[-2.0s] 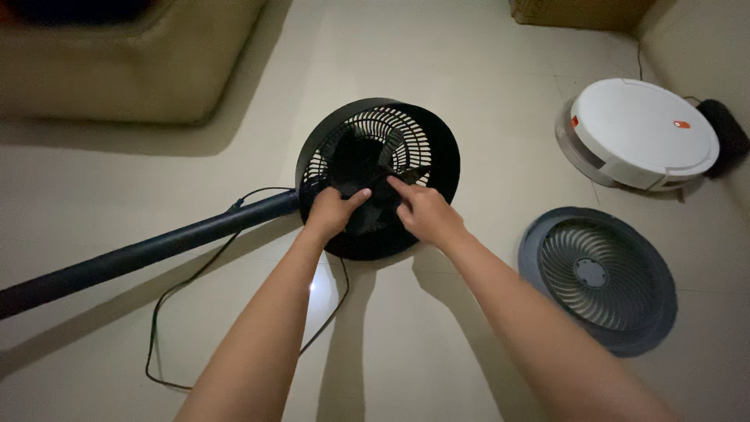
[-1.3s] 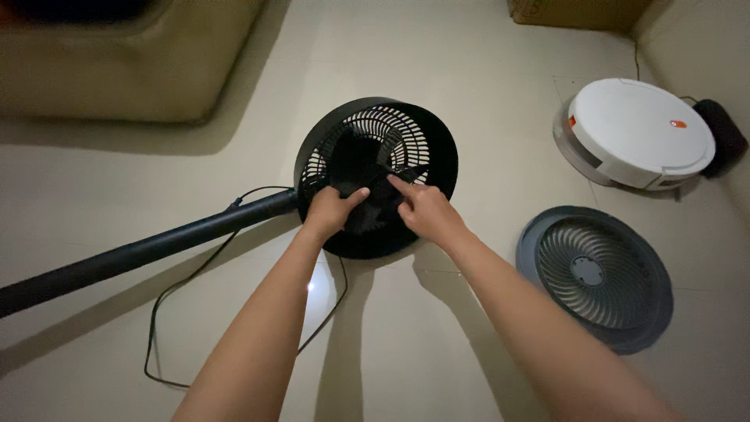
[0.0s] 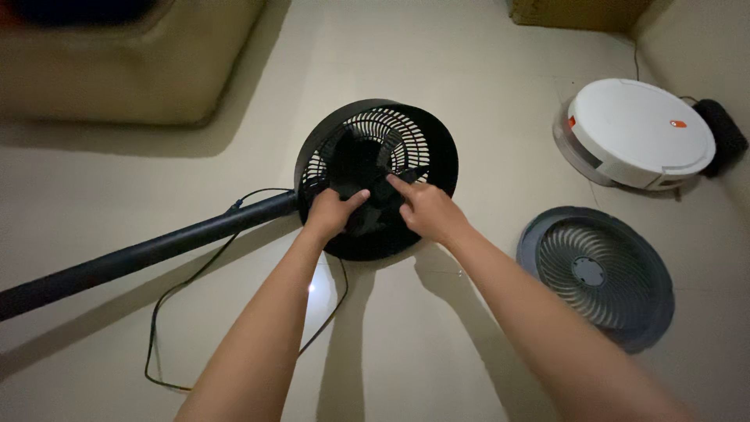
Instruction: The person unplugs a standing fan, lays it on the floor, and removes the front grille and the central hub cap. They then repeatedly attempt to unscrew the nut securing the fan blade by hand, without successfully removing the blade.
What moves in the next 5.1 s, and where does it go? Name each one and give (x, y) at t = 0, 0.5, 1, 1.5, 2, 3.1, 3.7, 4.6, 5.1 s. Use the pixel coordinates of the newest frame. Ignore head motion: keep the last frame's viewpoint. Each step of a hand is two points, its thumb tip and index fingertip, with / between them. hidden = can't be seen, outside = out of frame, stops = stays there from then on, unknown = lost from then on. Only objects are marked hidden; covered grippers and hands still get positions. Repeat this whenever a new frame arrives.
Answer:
right hand: (406, 206)/(393, 179) (407, 200)/(396, 177) (406, 211)/(396, 190) (405, 209)/(393, 182) (404, 207)/(390, 179) (406, 216)/(395, 195) (405, 213)/(393, 183) (408, 217)/(396, 199) (405, 215)/(391, 184)

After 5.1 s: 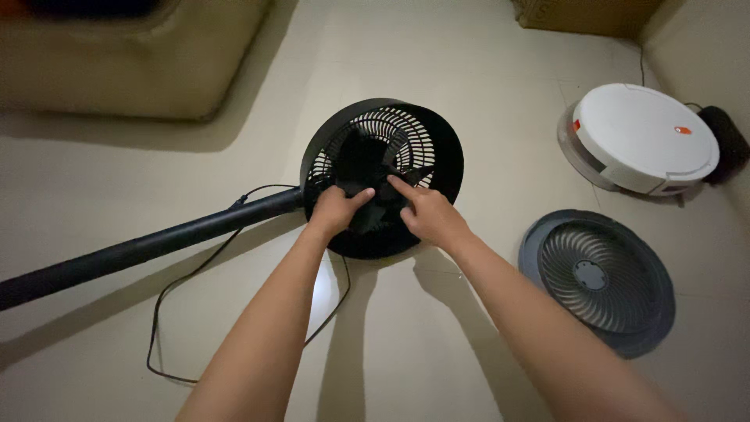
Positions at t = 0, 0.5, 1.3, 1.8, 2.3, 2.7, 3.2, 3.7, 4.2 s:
small round black hub cap: (388, 189) (386, 191) (390, 193) (389, 190) (387, 194) (386, 221) (395, 250) (396, 278) (400, 284)
left hand: (373, 193)/(355, 200) (373, 195)/(351, 208) (375, 194)/(358, 204) (375, 192)/(360, 201) (359, 198)/(339, 183) (386, 212)/(390, 215) (395, 258)/(396, 243) (391, 289)/(397, 274) (389, 292)/(393, 277)
right hand: (407, 208)/(394, 177) (407, 203)/(395, 176) (388, 202)/(400, 184) (385, 199)/(396, 182) (393, 209)/(403, 196) (394, 225)/(404, 218) (410, 252)/(406, 245) (411, 281)/(405, 274) (413, 285)/(407, 283)

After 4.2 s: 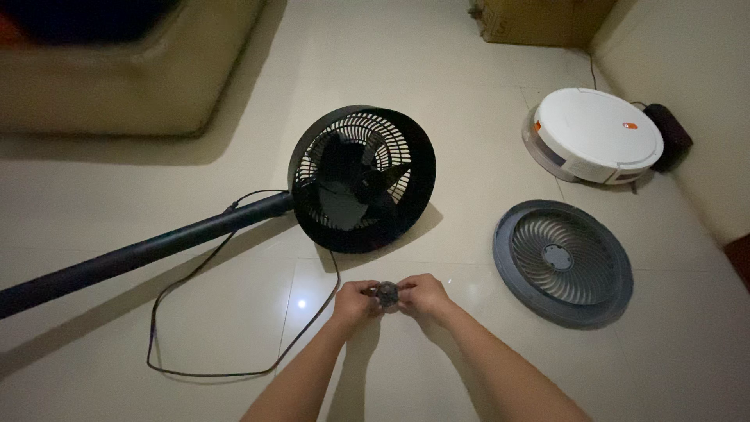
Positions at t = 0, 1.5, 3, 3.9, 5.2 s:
small round black hub cap: (388, 294) (385, 310) stops
black fan blade: (357, 182) (358, 192) (356, 201) stops
left hand: (378, 303)/(382, 288) (361, 215)/(334, 203) (358, 216)/(340, 220) (356, 223)/(338, 228) (360, 220)/(343, 224)
right hand: (402, 296)/(396, 294) (390, 217)/(399, 206) (381, 209)/(383, 191) (379, 215)/(378, 195) (380, 209)/(380, 193)

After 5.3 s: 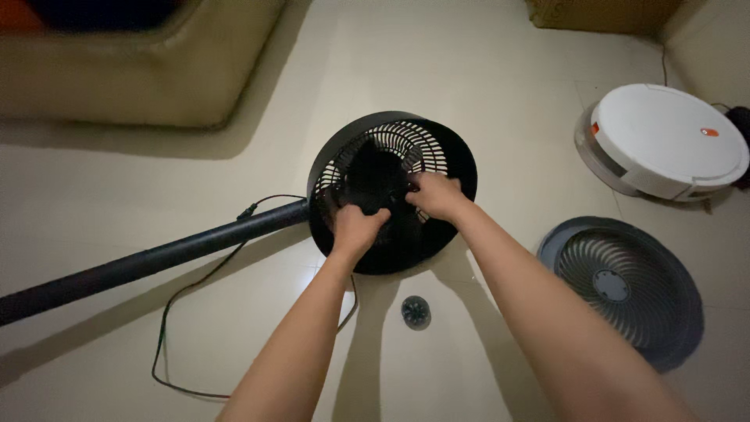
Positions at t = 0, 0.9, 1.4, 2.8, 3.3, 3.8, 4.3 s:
black fan blade: (384, 193) (388, 194) (390, 196) (388, 187) (392, 195) (400, 193) (397, 189)
left hand: (387, 210)/(372, 211) (396, 221)/(379, 211) (395, 218)/(372, 206) (373, 214)/(348, 165) (363, 214)/(374, 171) (355, 205)/(381, 167) (351, 202)/(379, 165)
right hand: (409, 199)/(409, 186) (414, 197)/(413, 186) (415, 201)/(417, 192) (407, 209)/(432, 176) (382, 225)/(428, 190) (376, 220)/(425, 186) (384, 211)/(424, 172)

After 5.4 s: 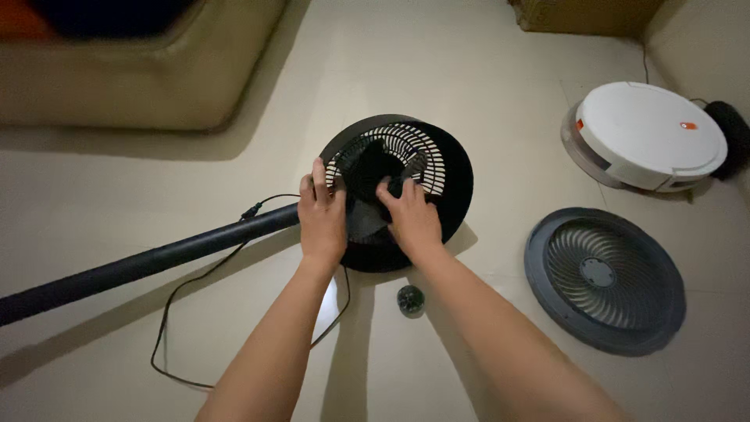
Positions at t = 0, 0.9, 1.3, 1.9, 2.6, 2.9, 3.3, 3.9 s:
left hand: (336, 203)/(341, 178) (327, 208)/(350, 161) (328, 202)/(345, 165) (348, 216)/(354, 162) (373, 223)/(358, 162) (363, 222)/(355, 158) (366, 223)/(350, 159) (365, 227)/(350, 162)
right hand: (389, 226)/(388, 180) (364, 214)/(406, 170) (372, 212)/(404, 175) (376, 210)/(404, 173) (387, 216)/(403, 175) (382, 208)/(414, 171) (394, 221)/(401, 179) (387, 210)/(422, 173)

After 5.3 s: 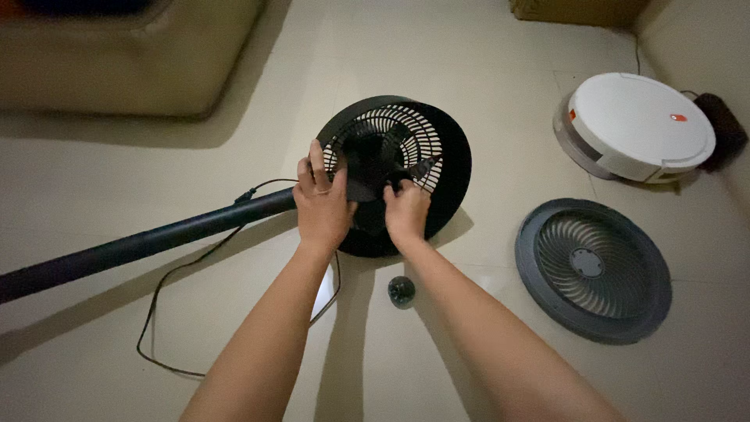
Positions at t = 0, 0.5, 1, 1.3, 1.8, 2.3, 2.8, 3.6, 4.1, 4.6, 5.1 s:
black fan blade: (382, 178) (383, 177) (381, 179) (380, 182) (380, 180) (384, 190) (385, 194) (385, 189) (384, 185) (387, 184) (387, 178)
left hand: (353, 207)/(342, 157) (352, 204)/(341, 153) (360, 212)/(350, 154) (368, 213)/(355, 161) (334, 206)/(335, 157) (347, 213)/(334, 170) (350, 213)/(336, 170) (398, 215)/(371, 212) (400, 211)/(378, 198) (400, 211)/(377, 208) (374, 209)/(360, 180)
right hand: (388, 185)/(400, 182) (409, 189)/(417, 162) (408, 189)/(402, 169) (406, 194)/(407, 170) (407, 193)/(407, 176) (412, 196)/(408, 185) (408, 202)/(410, 186) (396, 201)/(407, 184) (402, 191)/(412, 173) (404, 194)/(414, 176) (412, 183)/(421, 160)

